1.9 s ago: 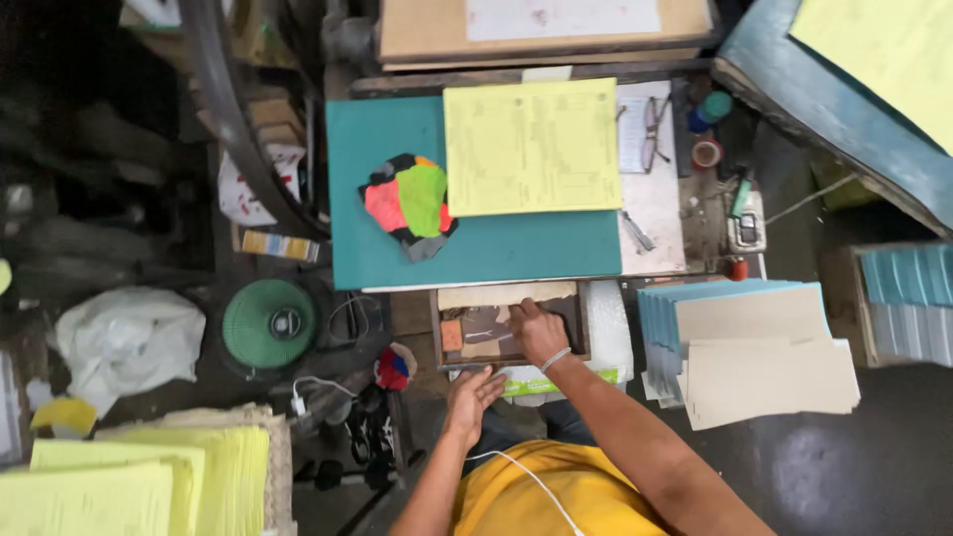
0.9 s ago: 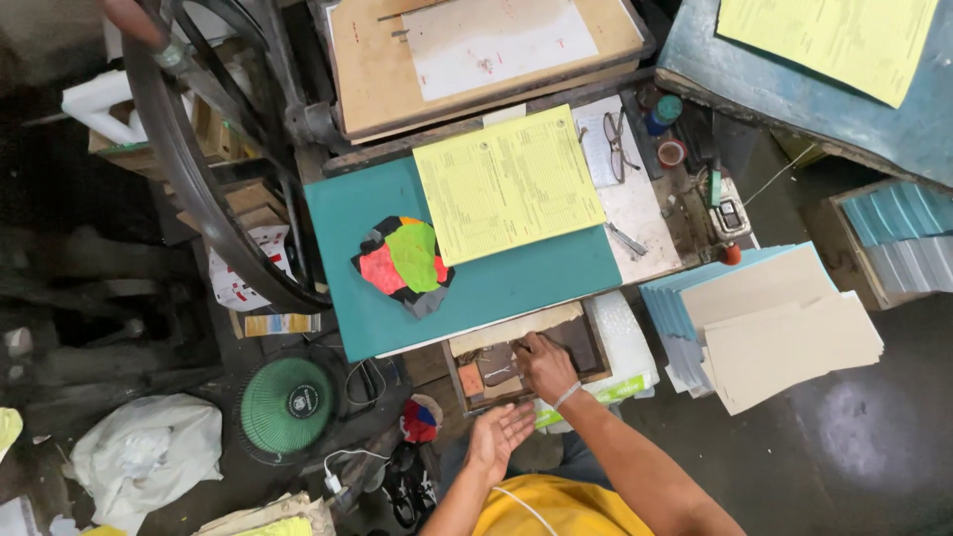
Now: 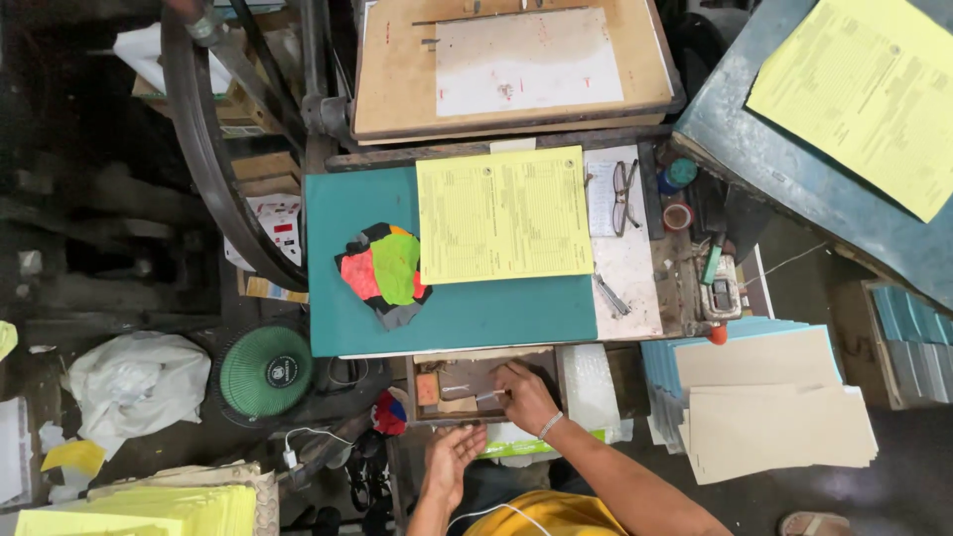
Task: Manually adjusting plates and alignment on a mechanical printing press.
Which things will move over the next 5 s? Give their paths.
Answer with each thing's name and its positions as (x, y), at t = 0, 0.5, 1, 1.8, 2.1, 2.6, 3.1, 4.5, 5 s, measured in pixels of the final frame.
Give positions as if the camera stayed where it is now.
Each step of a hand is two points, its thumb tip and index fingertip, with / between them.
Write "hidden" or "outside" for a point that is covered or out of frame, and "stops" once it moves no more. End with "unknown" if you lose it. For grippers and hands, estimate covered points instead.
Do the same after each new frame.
thin wooden matchstick: (490, 395) (574, 324) (736, 234) hidden hidden hidden hidden hidden hidden
green-handled knife: (712, 262) (712, 262) (712, 262) hidden hidden (671, 270) hidden hidden hidden
left hand: (464, 426)/(468, 426) (481, 376)/(479, 358) (630, 290)/(631, 290) (630, 251)/(635, 240) (639, 245)/(641, 242) (634, 243)/(636, 245) stops
right hand: (504, 394)/(497, 382) (542, 365)/(547, 345) (649, 308)/(661, 266) (722, 209)/(755, 199) (736, 219)/(755, 207) (683, 278)/(685, 274) (650, 278)/(654, 282) stops

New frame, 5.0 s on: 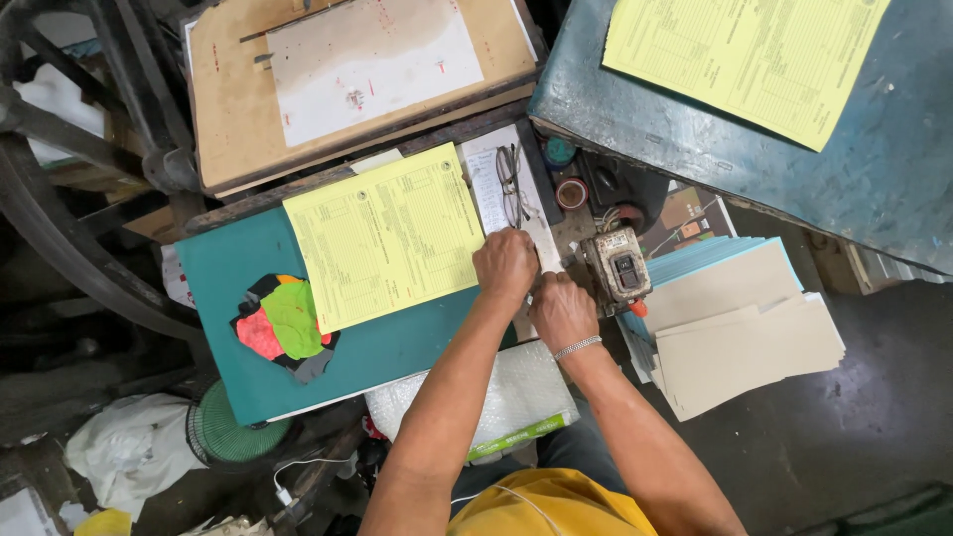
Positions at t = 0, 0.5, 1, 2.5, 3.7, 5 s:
green-handled knife: hidden hidden hidden (621, 227) (602, 253) (602, 253)
left hand: (523, 249)/(527, 247) (525, 246)/(527, 246) (527, 249)/(527, 247) (528, 273)/(529, 264) (382, 399)/(391, 381) (419, 422)/(409, 419)
right hand: (543, 291)/(549, 291) (539, 299)/(549, 291) (541, 304)/(550, 297) (618, 240)/(633, 235) (537, 284)/(540, 256) (528, 277)/(527, 269)

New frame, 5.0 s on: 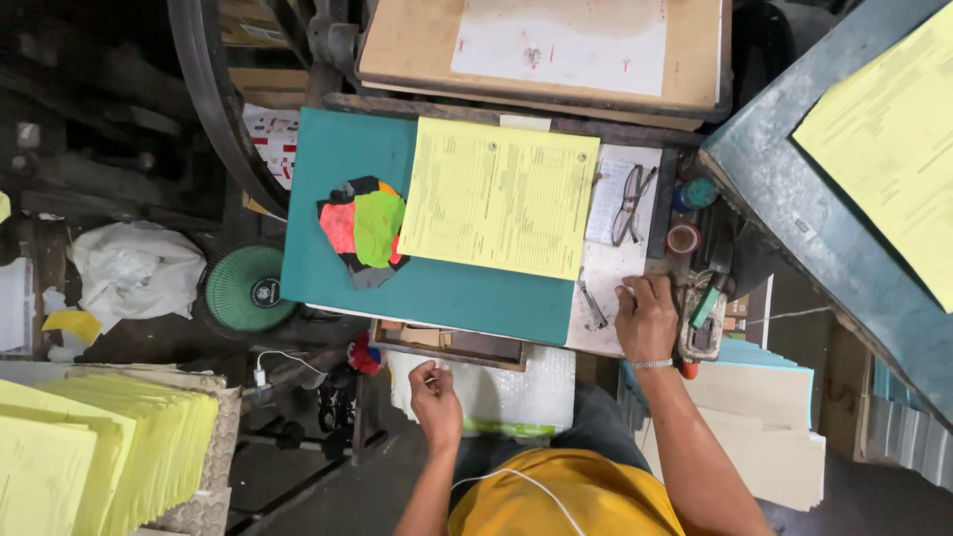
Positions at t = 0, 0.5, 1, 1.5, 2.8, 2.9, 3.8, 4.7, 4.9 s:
thin wooden matchstick: (433, 383) (456, 351) (439, 354) (497, 357) hidden hidden (573, 129) (653, 161) (679, 172)
left hand: (445, 368)/(435, 361) (471, 361)/(455, 333) (453, 354)/(442, 338) (499, 362)/(499, 339) (595, 289)/(593, 288) (593, 283)/(590, 281) (563, 135)/(562, 139) (684, 123)/(689, 154) (661, 159)/(658, 183)
right hand: (623, 287)/(626, 280) (627, 283)/(631, 272) (639, 278)/(643, 266) (629, 293)/(610, 271) (621, 282)/(619, 270) (621, 282)/(618, 272) (684, 190)/(688, 178) (689, 111)/(694, 103) (645, 72)/(654, 69)

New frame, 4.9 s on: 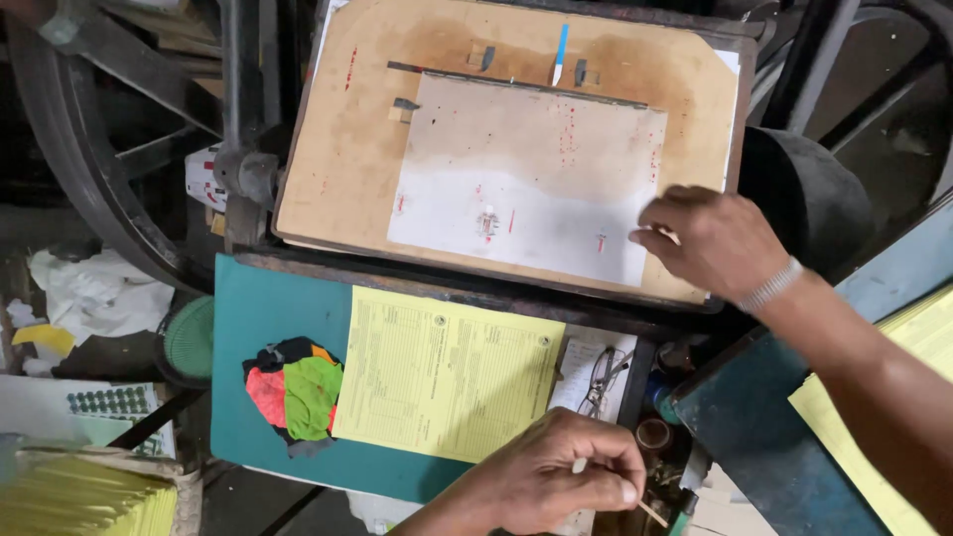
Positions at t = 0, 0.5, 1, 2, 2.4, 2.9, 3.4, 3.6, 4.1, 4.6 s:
thin wooden matchstick: (652, 514) (581, 469) (575, 464) (557, 516) hidden hidden hidden hidden (600, 264) (600, 263)
left hand: (630, 495)/(626, 501) (561, 456)/(561, 469) (555, 454)/(556, 458) (527, 531)/outside (416, 427)/(417, 425) (349, 441)/(358, 443) (366, 454)/(373, 453) (419, 420)/(420, 414) (577, 253)/(596, 235) (574, 257)/(601, 237)
right hand: (639, 240)/(650, 233) (604, 232)/(625, 215) (607, 233)/(625, 215) (632, 354)/(632, 342) (588, 444)/(588, 417) (950, 218)/(921, 204) unknown

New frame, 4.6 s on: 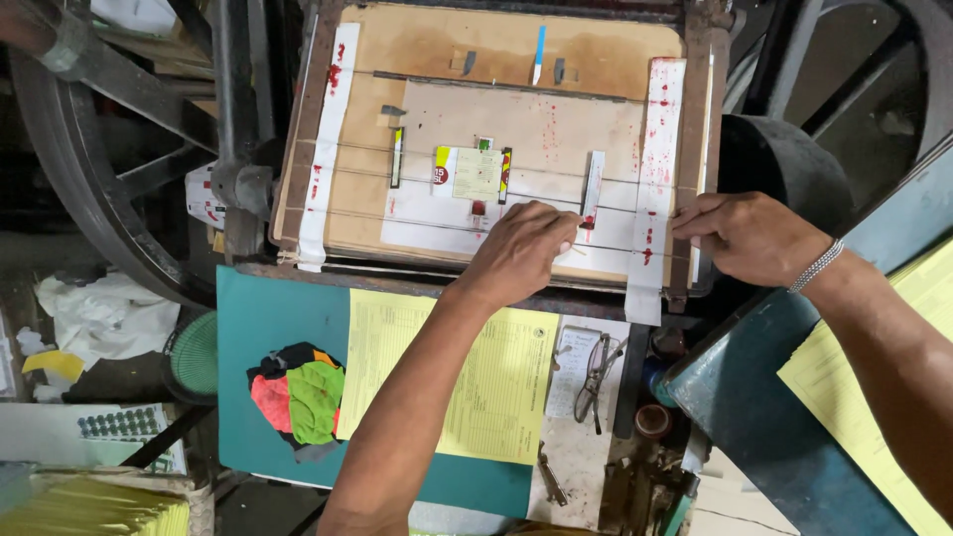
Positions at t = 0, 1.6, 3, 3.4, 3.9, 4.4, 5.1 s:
thin wooden matchstick: (576, 249) hidden (575, 215) (575, 217) hidden hidden (584, 220)
left hand: (552, 244)/(576, 224) outside (560, 215)/(560, 219) (558, 215)/(563, 220) (568, 215)/(561, 220) (562, 215)/(565, 219) (573, 217)/(564, 222)
right hand: (702, 240)/(678, 231) (784, 183)/(771, 159) (693, 321)/(691, 315) (614, 388)/(617, 382) (638, 215)/(653, 209) (679, 176)/(686, 171) (599, 224)/(619, 221)

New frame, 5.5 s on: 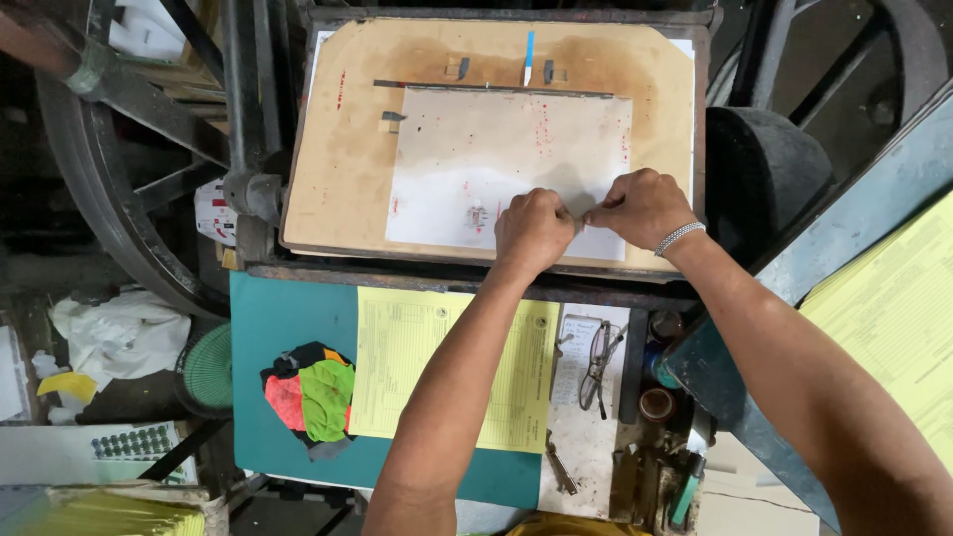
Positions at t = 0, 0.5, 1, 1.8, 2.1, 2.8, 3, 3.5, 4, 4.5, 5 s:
thin wooden matchstick: (579, 222) hidden hidden (581, 222) (576, 228) (566, 242) (471, 282) (281, 402) (366, 338) (464, 263) (580, 175)
left hand: (567, 216)/(563, 220) (575, 218)/(566, 221) (578, 218)/(564, 218) (567, 216)/(562, 218) (570, 217)/(562, 221) (549, 249)/(551, 249) (460, 291)/(462, 286) (275, 406)/(282, 401) (274, 396)/(277, 397) (359, 295)/(357, 296) (580, 177)/(573, 170)
right hand: (588, 223)/(613, 212) (634, 210)/(648, 207) (609, 213)/(624, 205) (590, 221)/(610, 214) (588, 222)/(607, 213) (585, 221)/(604, 208) (582, 214)/(602, 211) (835, 53)/(786, 71) unknown

